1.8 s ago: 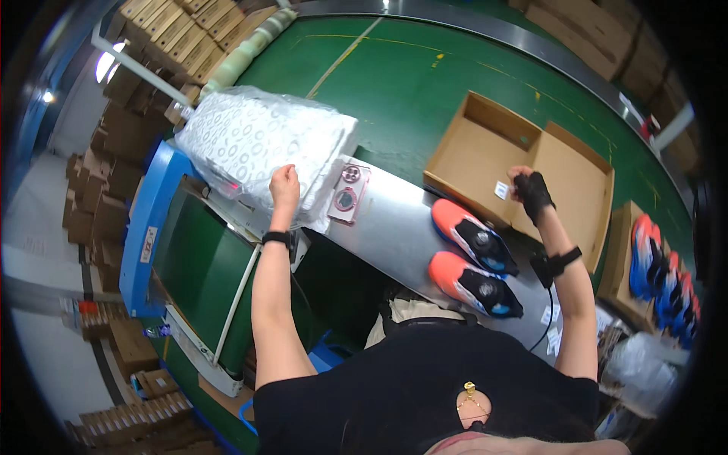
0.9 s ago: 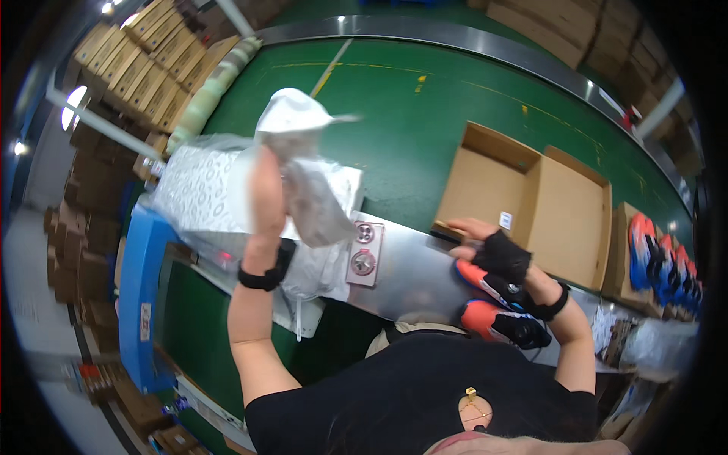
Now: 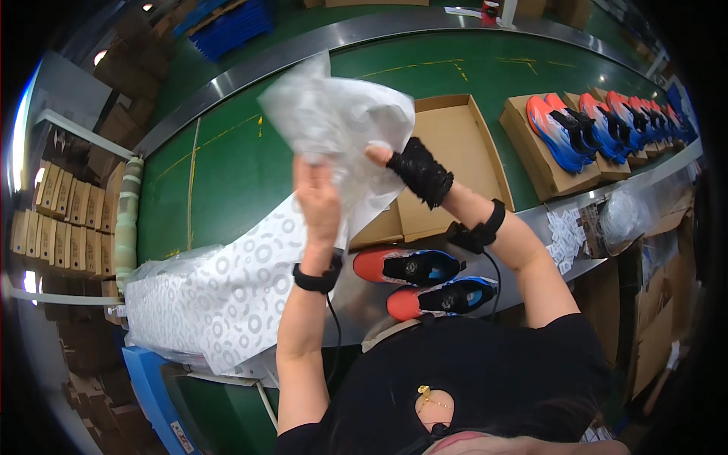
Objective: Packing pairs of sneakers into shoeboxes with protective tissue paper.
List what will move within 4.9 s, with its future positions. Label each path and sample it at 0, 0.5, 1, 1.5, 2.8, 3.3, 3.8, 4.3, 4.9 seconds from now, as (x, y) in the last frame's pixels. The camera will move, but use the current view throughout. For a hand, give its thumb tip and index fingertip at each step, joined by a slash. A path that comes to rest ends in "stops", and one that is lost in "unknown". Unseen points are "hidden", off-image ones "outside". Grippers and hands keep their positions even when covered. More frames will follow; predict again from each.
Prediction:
coral and blue sneaker: (441, 298) (441, 298) (441, 298) (441, 300) (362, 189) hidden hidden hidden hidden
patterned white tissue sheet: (347, 142) (404, 151) (434, 157) (441, 156) (386, 164) (393, 154) (384, 159) (401, 153) (355, 177)
patterned white tissue sheet: hidden (255, 207) (224, 233) (228, 226) (228, 226) (247, 208) (211, 250) (207, 230) (194, 225)
left hand: (328, 168)/(321, 151) (288, 227)/(278, 231) (233, 227)/(220, 218) (311, 204)/(320, 214) (306, 226)/(294, 208) (271, 233)/(264, 234) (206, 300)/(197, 294) (252, 288)/(230, 270) (317, 196)/(307, 185)
right hand: (376, 146)/(372, 145) (546, 143)/(546, 141) (590, 174)/(588, 191) (458, 315)/(462, 285) (408, 202)/(406, 173) (347, 212)/(342, 180) (394, 192)/(390, 182) (345, 178)/(354, 169) (356, 186)/(355, 164)

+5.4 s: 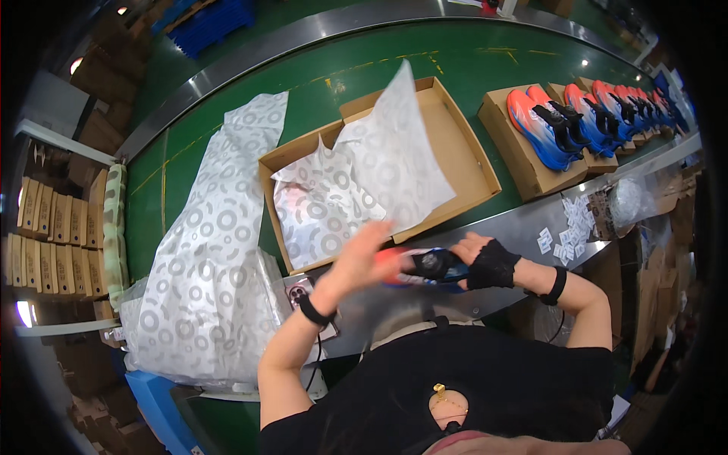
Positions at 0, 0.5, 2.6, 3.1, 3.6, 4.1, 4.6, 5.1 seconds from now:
brown cardboard shoebox: (375, 171) (375, 171) (248, 443) hidden hidden hidden hidden hidden
brown cardboard shoebox: (529, 159) (529, 159) (529, 159) (553, 151) (539, 161) (526, 175) (468, 190) (468, 190)
coral and blue sneaker: (421, 266) (292, 240) hidden hidden hidden hidden hidden hidden
coral and blue sneaker: (538, 130) (538, 130) (507, 192) (463, 318) stops
coral and blue sneaker: (557, 121) (557, 121) (531, 156) (467, 277) stops
patterned white tissue sheet: (216, 239) (216, 239) (216, 239) (216, 239) (216, 239) (216, 239) (216, 239) (243, 211)
left hand: (401, 260)/(392, 225) (277, 241)/(287, 233) outside/(276, 433) (430, 284)/(412, 259) (508, 232)/(508, 194) (476, 245)/(463, 210) (402, 221)/(382, 221) (227, 273)/(217, 275)
right hand: (464, 281)/(458, 254) (429, 275)/(426, 265) (544, 203)/(551, 203) (515, 195)/(512, 182) (558, 193)/(557, 163) (595, 181)/(595, 146) (499, 187)/(508, 139) (451, 258)/(424, 227)

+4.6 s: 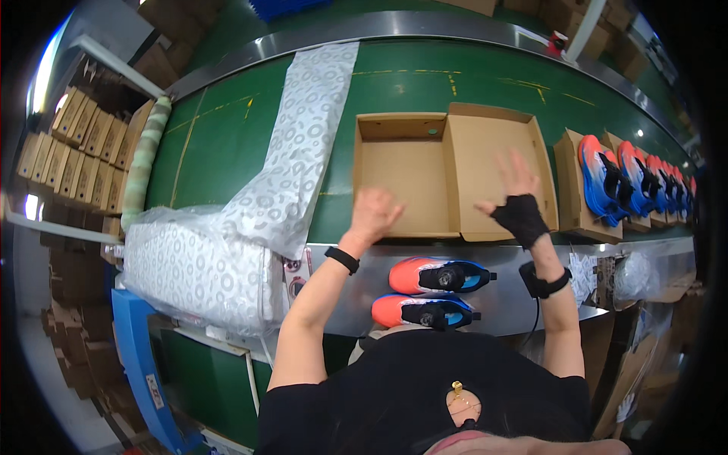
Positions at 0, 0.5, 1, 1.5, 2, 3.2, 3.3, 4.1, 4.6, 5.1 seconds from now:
brown cardboard shoebox: (453, 176) (453, 176) (453, 176) (453, 176) (453, 176) (453, 176) (453, 176) (453, 176) (453, 176) (422, 165)
coral and blue sneaker: (423, 312) (423, 312) (423, 312) (423, 312) (423, 312) (388, 201) (409, 163) hidden hidden hidden
coral and blue sneaker: (440, 276) (440, 276) (440, 276) (440, 276) (440, 276) (440, 276) (440, 276) (439, 277) (386, 237) (393, 164)
patterned white tissue sheet: (296, 154) (276, 150) (446, 87) (524, 106) (527, 145) (447, 155) (446, 152) (434, 150) (426, 148) (426, 148)
left hand: (397, 208)/(381, 204) (243, 202)/(234, 202) (506, 152)/(489, 95) (459, 135)/(456, 167) (363, 101)/(374, 97) (317, 218)/(324, 217) (315, 214)/(320, 215) (387, 208)/(376, 192) (387, 258)/(379, 221) (399, 164)/(402, 176)
right hand: (485, 199)/(501, 158) (431, 256)/(414, 221) (508, 155)/(509, 130) (620, 248)/(622, 251) (616, 245)/(613, 240) (424, 238)/(424, 236) (417, 188)/(421, 190) (469, 278)/(480, 260) (423, 251)/(420, 223) (470, 205)/(465, 206)

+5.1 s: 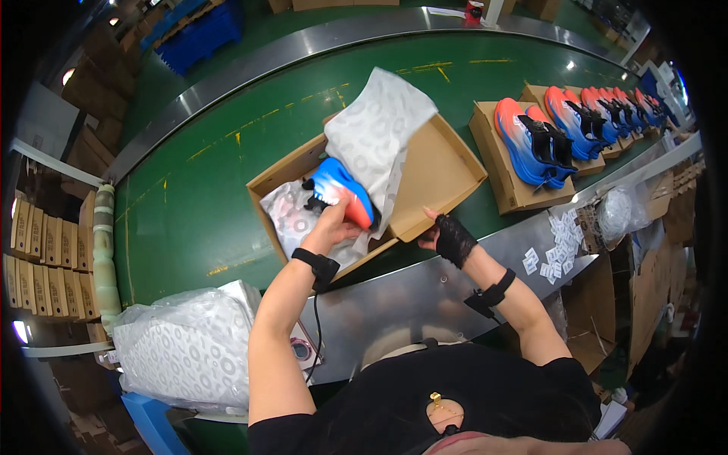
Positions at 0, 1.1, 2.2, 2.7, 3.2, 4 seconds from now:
brown cardboard shoebox: (370, 188) (339, 197) (398, 222) hidden hidden hidden
left hand: (347, 194)/(353, 204) (300, 224)/(308, 224) (343, 243)/(359, 230) (337, 327)/(335, 307) (454, 338)/(447, 327) (434, 359)/(429, 355)
right hand: (429, 212)/(424, 213) (374, 232)/(364, 217) (397, 327)/(387, 308) (498, 372)/(486, 366) (529, 363)/(529, 357) (534, 403)/(531, 404)

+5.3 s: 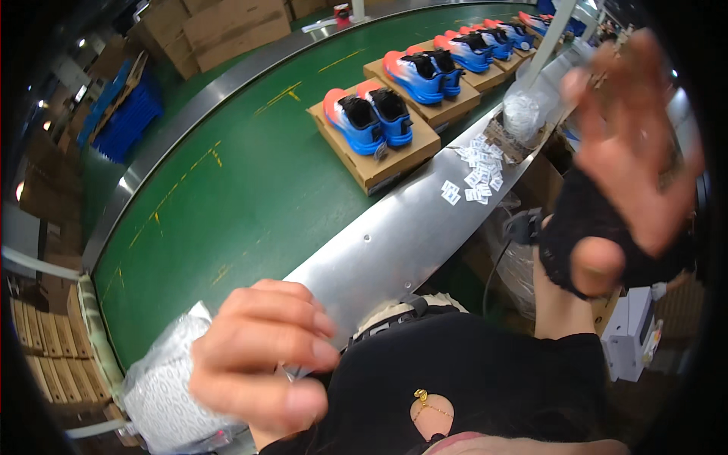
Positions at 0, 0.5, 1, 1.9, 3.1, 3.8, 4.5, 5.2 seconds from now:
brown cardboard shoebox: (375, 142) (375, 142) (375, 142) (375, 142) (375, 142) (374, 143) (377, 149) (340, 172)
coral and blue sneaker: (354, 122) (354, 122) (354, 122) (354, 122) (336, 177) (383, 283) stops
coral and blue sneaker: (386, 111) (386, 111) (386, 111) (386, 111) (350, 147) (372, 249) stops

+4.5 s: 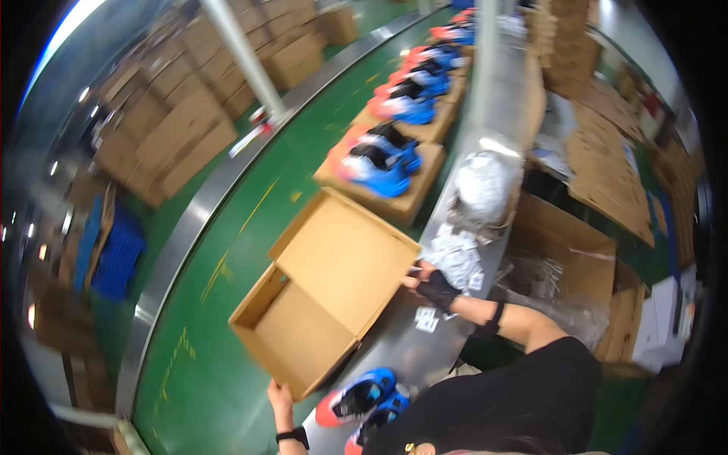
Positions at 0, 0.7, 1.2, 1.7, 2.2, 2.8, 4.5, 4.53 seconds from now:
brown cardboard shoebox: (324, 290) (289, 346) stops
coral and blue sneaker: (356, 397) (356, 397) (356, 397) (356, 397) (356, 397) (356, 397) (345, 404) (343, 406)
patterned white tissue sheet: hidden hidden outside outside (236, 356) (325, 302) (269, 353) (269, 354)
small white desiccant packet: hidden (309, 334) (274, 373) (274, 373) hidden hidden hidden hidden
small white desiccant packet: hidden (321, 339) (319, 379) hidden hidden hidden hidden hidden
left hand: (285, 380)/(282, 373) outside outside outside (260, 359)/(234, 348) (253, 413)/(270, 407) (288, 396)/(260, 383) (296, 405)/(267, 389)
right hand: (404, 281)/(406, 272) (319, 331)/(310, 316) (310, 375)/(307, 373) (306, 402)/(301, 396) (299, 290)/(305, 297) (426, 268)/(433, 255) (375, 402)/(336, 397) (372, 404)/(332, 399)

